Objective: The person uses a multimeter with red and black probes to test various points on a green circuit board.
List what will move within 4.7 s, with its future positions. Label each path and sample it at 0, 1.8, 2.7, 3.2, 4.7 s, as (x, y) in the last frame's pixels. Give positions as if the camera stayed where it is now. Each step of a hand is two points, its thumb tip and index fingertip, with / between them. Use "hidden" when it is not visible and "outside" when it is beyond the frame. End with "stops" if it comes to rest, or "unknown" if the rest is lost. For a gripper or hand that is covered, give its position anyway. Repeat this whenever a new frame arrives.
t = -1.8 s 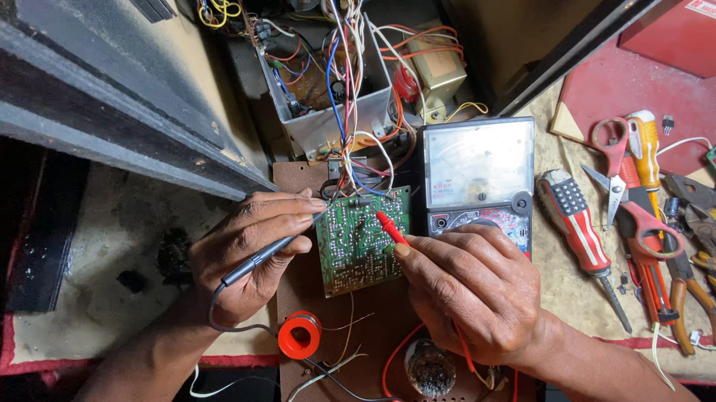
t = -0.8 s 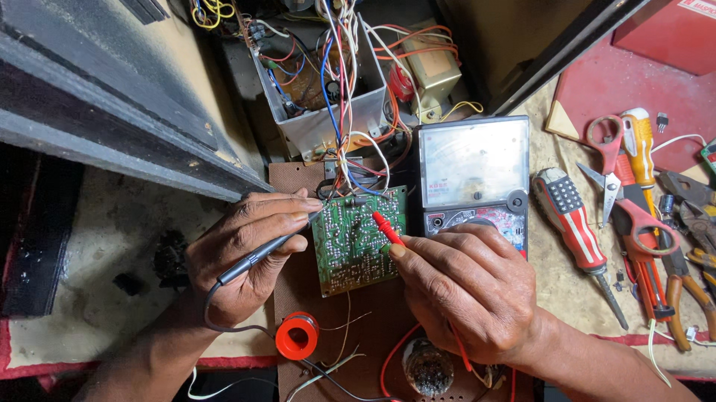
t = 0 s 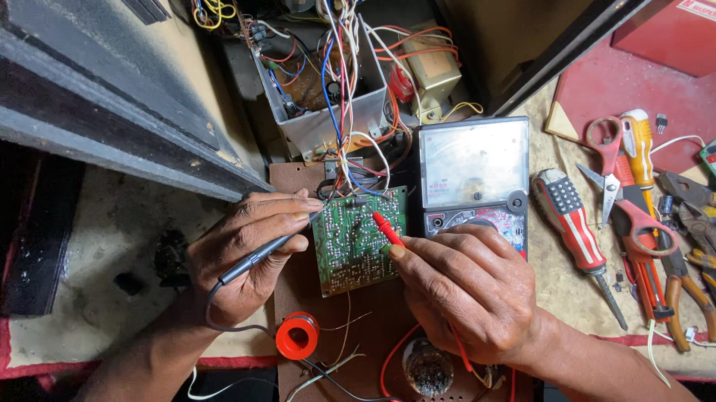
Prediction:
red multimeter probe: (389, 231) (660, 240) stops
black multimeter probe: (261, 255) (531, 249) (609, 271) stops
thin white wire: (322, 374) (322, 374) (322, 374) (322, 374) outside
left hand: (298, 246)/(309, 221) (451, 319)/(451, 352) outside outside (355, 378)/(351, 356)
right hand: (413, 281)/(394, 254) (674, 285)/(686, 269) outside (671, 363)/(658, 332) (658, 329)/(667, 318)

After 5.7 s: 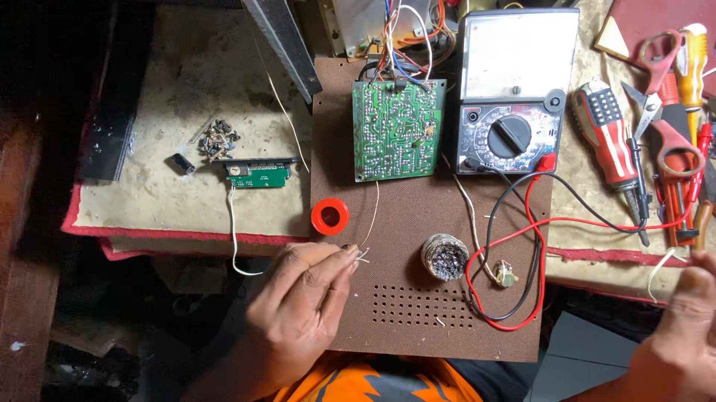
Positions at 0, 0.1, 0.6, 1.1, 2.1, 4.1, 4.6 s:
thin white wire: (251, 274) (242, 273) (214, 288) (213, 282) (219, 272) (290, 252) (290, 242)
left hand: (351, 264)/(355, 248) (347, 262)/(349, 249) (343, 270)/(348, 260) (318, 305)/(345, 280) (375, 245)/(379, 240) (389, 100)/(388, 102) (385, 92)/(387, 98)

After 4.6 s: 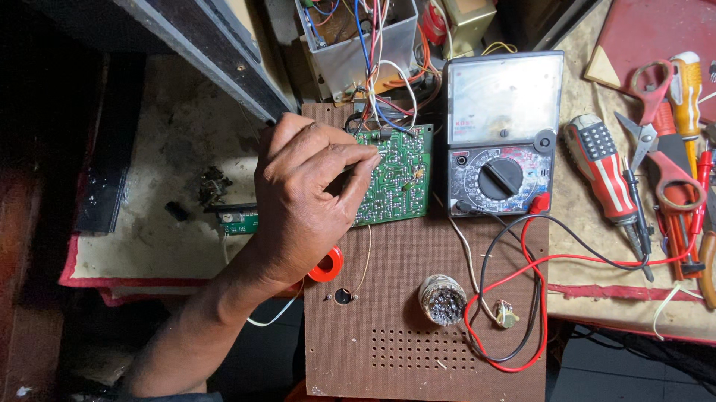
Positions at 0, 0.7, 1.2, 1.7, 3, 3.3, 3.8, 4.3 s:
soldering iron with wooden handle: hidden (566, 272) (503, 236) (495, 233) (485, 232) (484, 231) (485, 238) (475, 238)
thin white wire: (277, 316) (287, 307) (288, 303) stops

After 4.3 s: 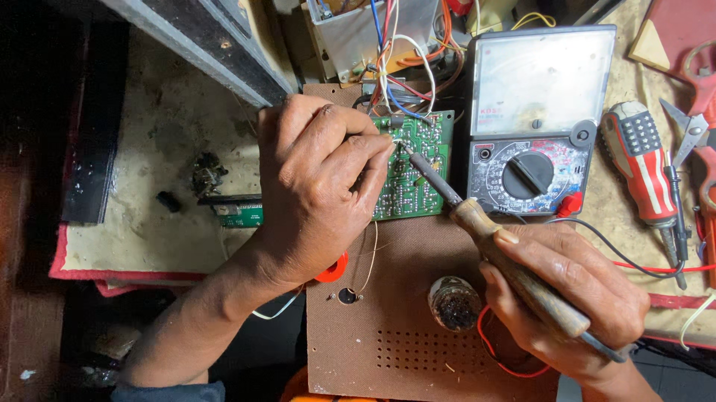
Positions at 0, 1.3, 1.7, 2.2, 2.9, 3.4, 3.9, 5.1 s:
soldering iron with wooden handle: (493, 240) (489, 243) (493, 244) (492, 243) (490, 243) (486, 244) (621, 384) (580, 323)
right hand: (493, 268)/(505, 244) (477, 278)/(496, 248) (488, 274)/(504, 246) (486, 274)/(503, 247) (481, 274)/(499, 246) (475, 283)/(498, 249) outside (615, 355)/(615, 309)

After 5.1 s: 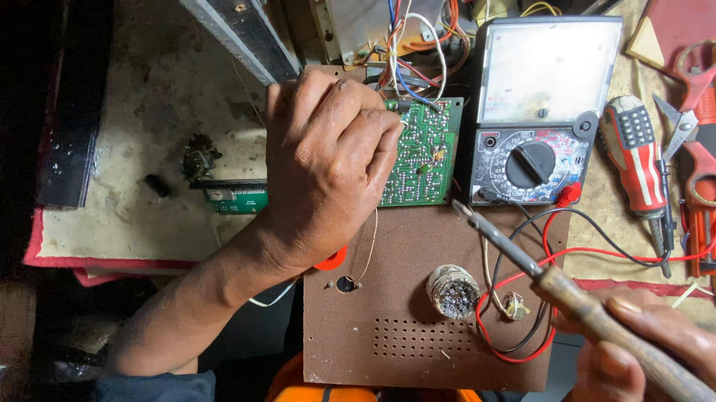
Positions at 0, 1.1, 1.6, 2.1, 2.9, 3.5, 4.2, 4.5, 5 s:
soldering iron with wooden handle: (582, 307) (500, 231) (491, 231) (488, 235) (488, 232) (493, 227) (512, 236) (558, 251) (561, 248)
right hand: (617, 337)/(615, 294) (497, 252)/(524, 227) (487, 255)/(509, 231) (485, 259)/(506, 234) (483, 257)/(505, 233) (491, 248)/(505, 232) (507, 269)/(527, 239) (549, 280)/(576, 261) (553, 282)/(580, 260)

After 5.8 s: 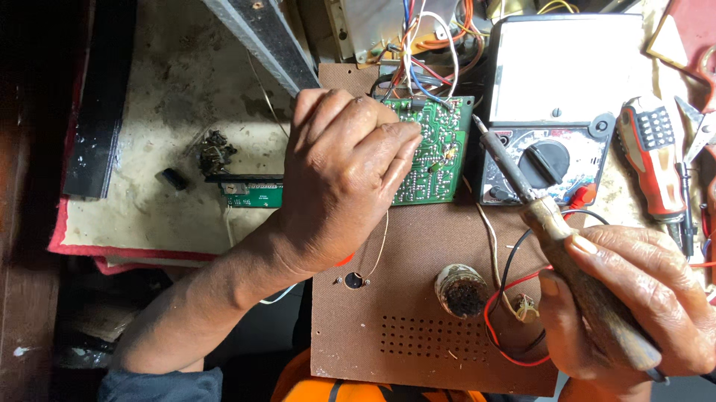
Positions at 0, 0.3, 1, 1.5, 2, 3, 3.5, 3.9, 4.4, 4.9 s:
soldering iron with wooden handle: (562, 242) (561, 242) (560, 243) (582, 240) (578, 249) (588, 258) (590, 258) (592, 257) (598, 265) (597, 266)
thin white wire: (282, 295) (281, 296) (275, 298) (266, 301) (213, 255) (309, 264) (297, 265) (295, 213) (308, 209) (297, 218)
small green circuit module with black faceplate: (254, 191) (254, 191) (254, 191) (254, 191) (254, 191) (251, 193) (195, 166) (238, 139) (252, 144) (234, 153)
left hand: (410, 122)/(409, 143) (413, 121)/(408, 137) (399, 118)/(400, 135) (399, 122)/(390, 149) (386, 161)/(373, 146) (240, 212)/(221, 185) (193, 186)/(159, 185) (220, 140)/(205, 159) (224, 186)/(239, 177) (219, 185)/(211, 165)
right hand: (552, 275)/(581, 249) (551, 271)/(580, 249) (553, 276)/(584, 247) (573, 276)/(603, 241) (572, 279)/(607, 256) (586, 296)/(619, 269) unknown

